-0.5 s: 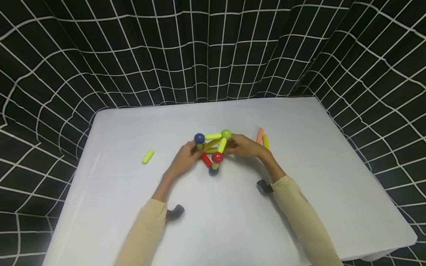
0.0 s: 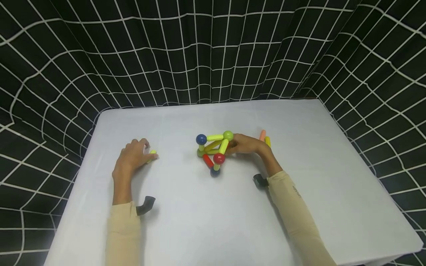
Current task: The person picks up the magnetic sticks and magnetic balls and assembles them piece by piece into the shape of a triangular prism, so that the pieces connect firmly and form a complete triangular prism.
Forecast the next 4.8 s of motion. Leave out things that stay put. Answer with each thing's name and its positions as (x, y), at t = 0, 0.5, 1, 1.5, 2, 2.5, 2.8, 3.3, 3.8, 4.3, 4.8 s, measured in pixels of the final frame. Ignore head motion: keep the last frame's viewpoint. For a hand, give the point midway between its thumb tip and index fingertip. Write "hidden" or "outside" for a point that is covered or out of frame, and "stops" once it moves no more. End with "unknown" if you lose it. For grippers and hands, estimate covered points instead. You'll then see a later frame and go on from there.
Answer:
magnetic stick-and-ball prism frame: (215, 151) (215, 150) (216, 150) (215, 150) (213, 145) (213, 144) (212, 143) (213, 143) (215, 140) (219, 137) (219, 139)
short lime magnetic stick: (224, 146) (223, 147) (224, 147) (224, 146) (218, 134) (218, 134) (217, 134) (217, 135) (222, 130) (221, 136) (219, 141)
short lime magnetic stick: (152, 154) (206, 150) (211, 152) (210, 149) (214, 145) (214, 145) (214, 145) (215, 146) (214, 139) (210, 130) (211, 132)
long peach magnetic stick: (262, 137) (262, 137) (262, 137) (262, 137) (252, 147) (241, 160) (215, 157) (213, 154) (213, 148) hidden hidden
long yellow magnetic stick: (268, 143) (268, 143) (268, 143) (268, 143) (268, 143) (268, 143) (268, 143) (268, 143) (268, 143) (268, 143) (254, 152)
left hand: (158, 149) (208, 151) (216, 151) (211, 145) (214, 154) (214, 154) (214, 154) (215, 155) (207, 150) (212, 150) (212, 150)
right hand: (227, 151) (228, 151) (229, 153) (227, 150) (258, 137) (249, 163) (222, 162) (226, 158) (235, 159) (239, 159) (265, 158)

